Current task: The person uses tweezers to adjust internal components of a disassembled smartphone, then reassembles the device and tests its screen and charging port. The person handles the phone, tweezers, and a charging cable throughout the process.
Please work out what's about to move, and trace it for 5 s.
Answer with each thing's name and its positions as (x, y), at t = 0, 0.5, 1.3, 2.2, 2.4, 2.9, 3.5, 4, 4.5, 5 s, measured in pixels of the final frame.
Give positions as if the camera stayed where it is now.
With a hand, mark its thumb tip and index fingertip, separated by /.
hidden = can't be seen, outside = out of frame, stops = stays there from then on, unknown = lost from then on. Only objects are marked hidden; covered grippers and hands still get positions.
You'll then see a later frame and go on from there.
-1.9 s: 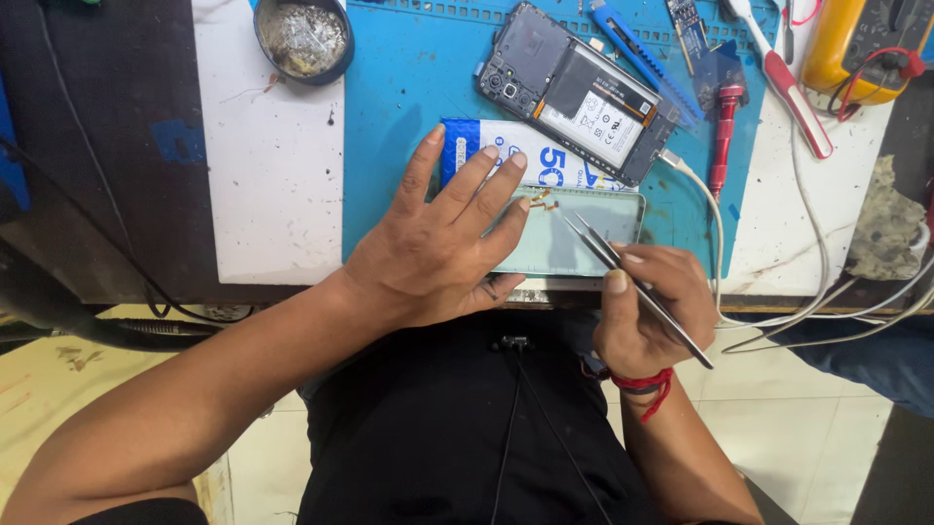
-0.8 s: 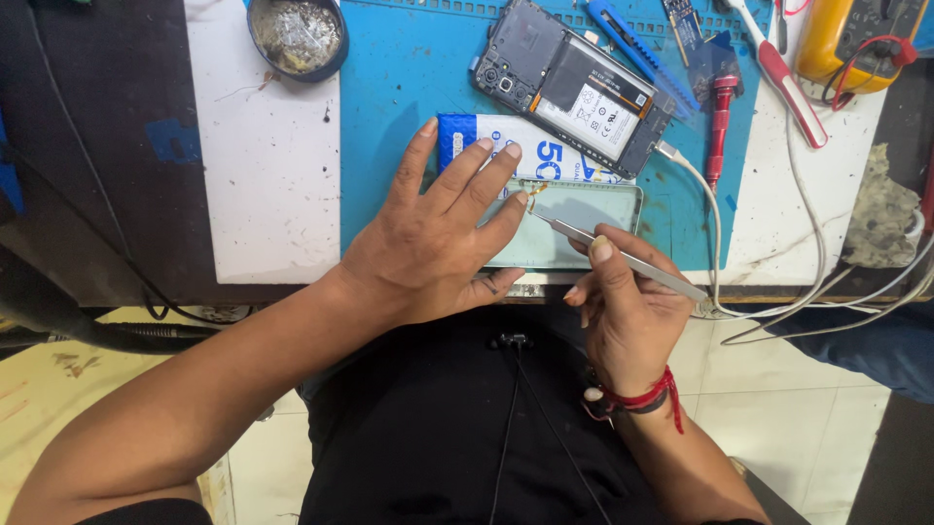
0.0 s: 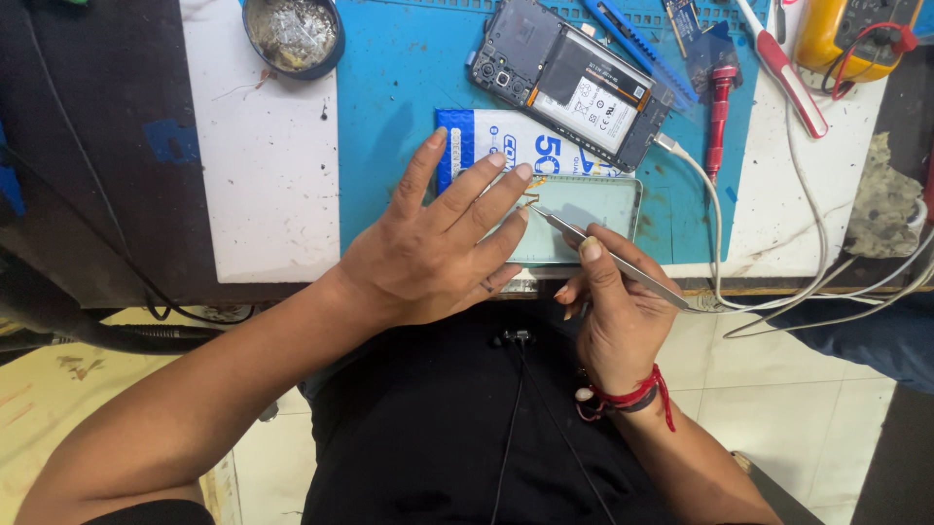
metal tweezers: (610, 258) (600, 229) (582, 178) (575, 166) (567, 168) (566, 210) (545, 230) (540, 233) (573, 273) (546, 271)
mint green phone back cover: (552, 222) (551, 220) (534, 223) (529, 221) (525, 220) (539, 216) (539, 219) (531, 218) stops
left hand: (517, 268)/(516, 213) (517, 266)/(509, 210) (517, 264)/(514, 192) (519, 261)/(504, 187) (515, 263)/(509, 186) (516, 260)/(504, 180) (514, 258)/(501, 184) (516, 261)/(502, 181) (514, 263)/(505, 171) (513, 267)/(505, 174)
right hand: (594, 250)/(594, 229) (655, 224)/(640, 207) (545, 179)/(576, 171) (534, 170)/(573, 153) (529, 173)/(568, 152) (564, 200)/(557, 170) (563, 230)/(532, 182) (556, 232)/(532, 175) (581, 248)/(562, 207) (575, 262)/(549, 214)

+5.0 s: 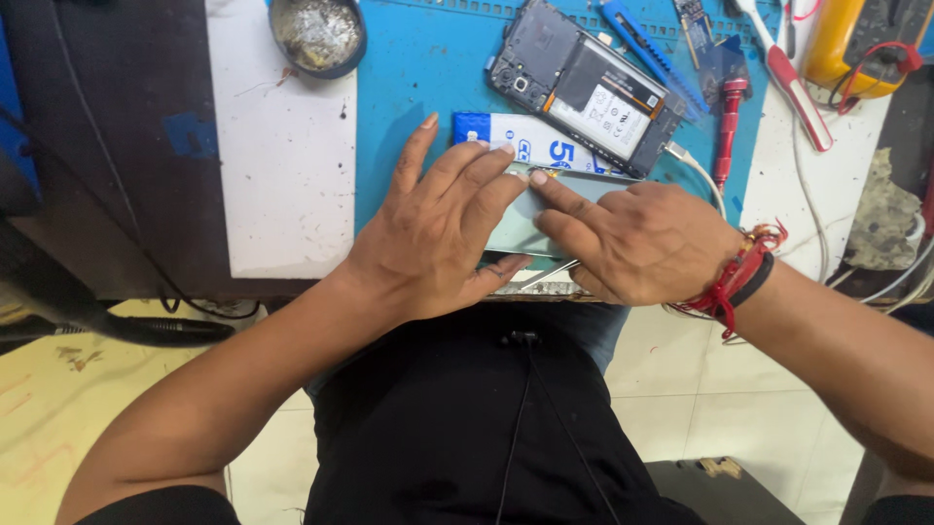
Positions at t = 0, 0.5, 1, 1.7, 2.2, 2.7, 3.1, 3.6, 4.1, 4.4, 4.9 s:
metal tweezers: (552, 271) (546, 276) (624, 306) (623, 108) (783, 156) (649, 194) (662, 170) (623, 108) (616, 103) stops
mint green phone back cover: (534, 216) (531, 213) (551, 221) (545, 252) (554, 227) (544, 222) (543, 224) (556, 219) stops
black smartphone: (585, 89) (585, 89) (585, 89) (576, 114) (556, 133) stops
left hand: (520, 267)/(515, 175) (519, 264)/(513, 172) (519, 267)/(512, 172) (508, 300)/(485, 225) (477, 247)/(493, 221) (471, 241)/(494, 208) (470, 243)/(493, 203) (476, 231)/(501, 177) (476, 232)/(515, 177) (479, 241)/(512, 178) (490, 246)/(509, 177)
right hand: (581, 263)/(557, 216) (574, 248)/(571, 225) (595, 280)/(612, 245) (589, 176)/(611, 101) (754, 141)/(708, 150) (597, 220)/(588, 184) (603, 198)/(596, 175) (585, 135)/(581, 141) (577, 132)/(571, 140) stops

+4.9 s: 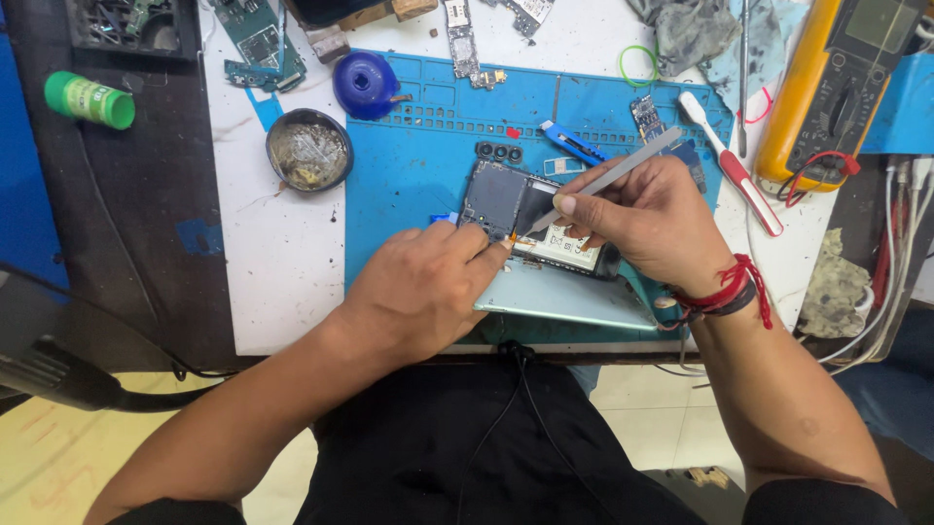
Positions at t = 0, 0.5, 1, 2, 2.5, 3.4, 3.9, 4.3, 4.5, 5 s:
metal tweezers: (603, 181) (605, 188) (605, 189) (741, 186) (722, 179) stops
mint green phone back cover: (547, 293) (552, 291) (552, 290) (574, 215) (576, 208) hidden hidden hidden hidden hidden
black smartphone: (540, 217) (540, 217) (540, 217) (574, 228) (578, 223) (519, 276) stops
left hand: (483, 311)/(502, 249) (484, 296)/(506, 247) (484, 298)/(507, 248) (520, 251)/(545, 166) (548, 233)/(540, 177) (493, 254)/(508, 224) (506, 251)/(523, 224) stops
right hand: (568, 204)/(562, 201) (565, 210)/(561, 207) (563, 215)/(562, 210) (583, 266)/(608, 213) (605, 244)/(607, 199) (561, 294)/(562, 261) (581, 257)/(564, 250) stops

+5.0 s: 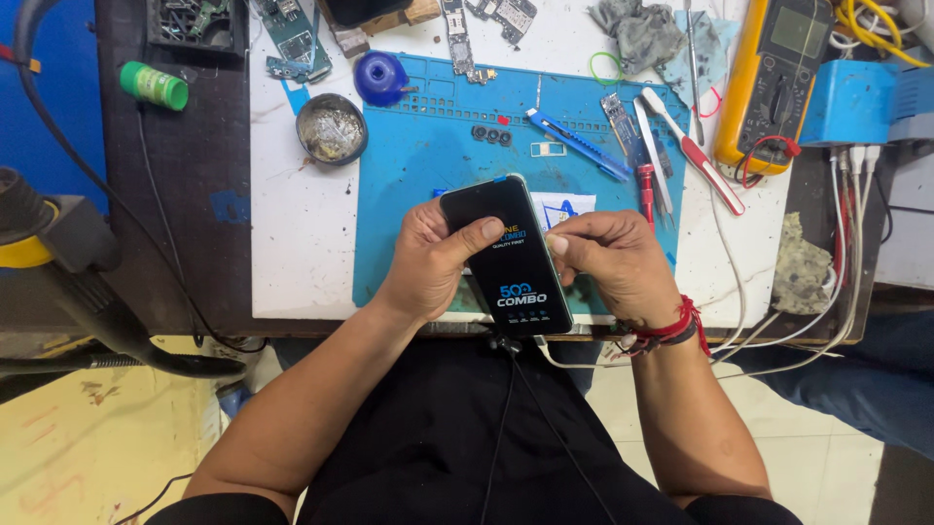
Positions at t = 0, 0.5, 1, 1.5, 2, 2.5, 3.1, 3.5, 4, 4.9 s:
white charging cable: (590, 365) (585, 365) (570, 346) stops
left hand: (496, 225)/(508, 207) (494, 226)/(506, 211) (506, 237)/(511, 213) (519, 233)/(514, 216) stops
right hand: (560, 243)/(547, 239) (555, 245)/(544, 244) (533, 268)/(537, 251) (542, 263)/(552, 250) (538, 260)/(545, 249) stops

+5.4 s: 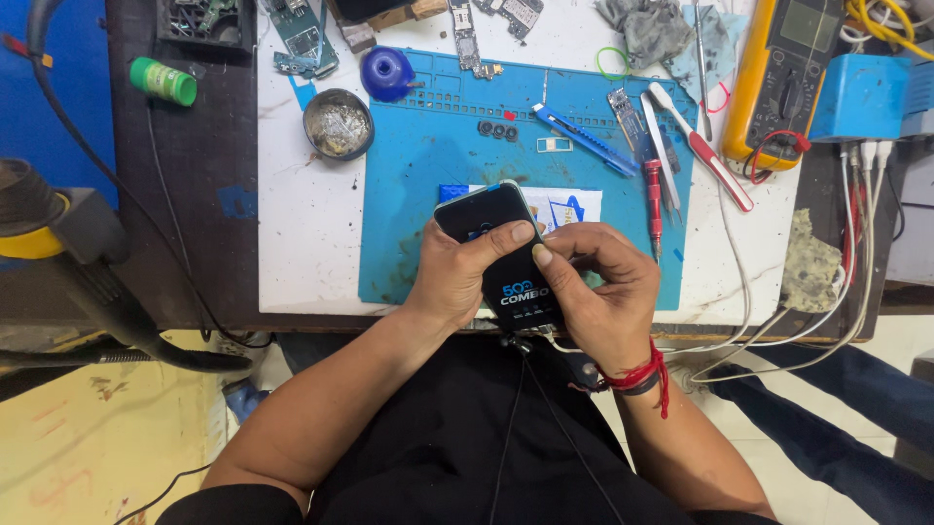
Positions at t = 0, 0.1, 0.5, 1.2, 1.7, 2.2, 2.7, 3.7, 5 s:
mint green phone back cover: hidden hidden hidden hidden hidden hidden (550, 248) (575, 254) hidden
black smartphone: (502, 255) (503, 256) (503, 255) (503, 255) (504, 252) (428, 161) (541, 258) (570, 262) (589, 230)
white charging cable: (572, 350) (573, 350) (573, 351) (572, 350) (576, 351) (604, 312) hidden hidden hidden
left hand: (525, 230)/(517, 213) (524, 229)/(517, 212) (524, 230)/(517, 213) (526, 229)/(519, 212) (523, 225)/(517, 201) (415, 121)/(411, 105) (544, 268)/(562, 234) (551, 269)/(577, 236) (537, 238)/(543, 200)
right hand: (543, 253)/(549, 244) (543, 253)/(549, 244) (543, 253)/(549, 244) (543, 251)/(549, 244) (548, 254)/(553, 242) (594, 314)/(611, 283) (558, 275)/(559, 256) (609, 269)/(631, 239) (605, 242)/(608, 227)

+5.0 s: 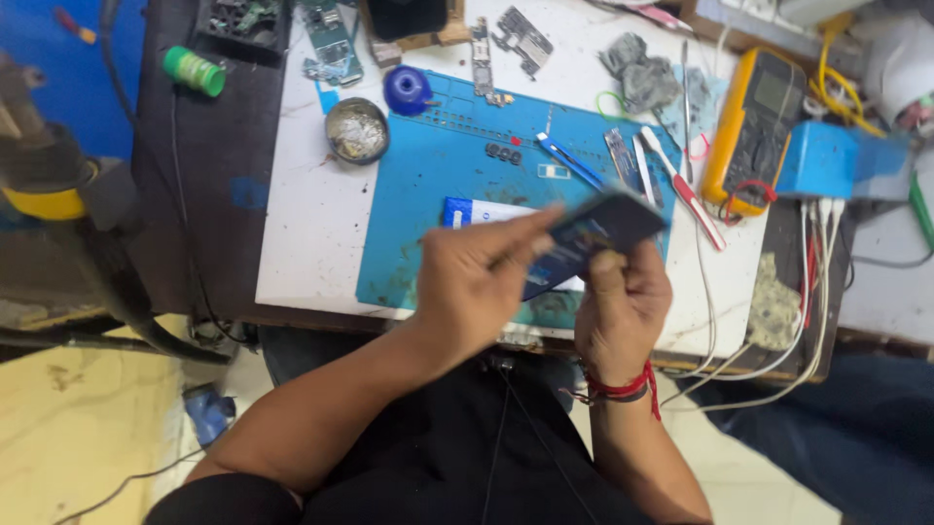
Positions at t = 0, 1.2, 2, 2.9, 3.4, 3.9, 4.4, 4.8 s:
black smartphone: (587, 244) (521, 196) (523, 284) (504, 217) (492, 218) (504, 221) (489, 218) (481, 237)
left hand: (539, 247)/(547, 213) (498, 225)/(514, 205) (498, 262)/(571, 258) (498, 187)/(542, 185) (501, 178)/(520, 190) (505, 185)/(555, 192) (501, 248)/(560, 182) (481, 209)/(510, 186)
right hand: (600, 257)/(602, 244) (563, 264)/(571, 240) (582, 216)/(576, 196) (534, 325)/(550, 312) (532, 308)/(521, 296) (547, 321)/(533, 308) (540, 299)/(531, 283) (532, 302)/(532, 285)

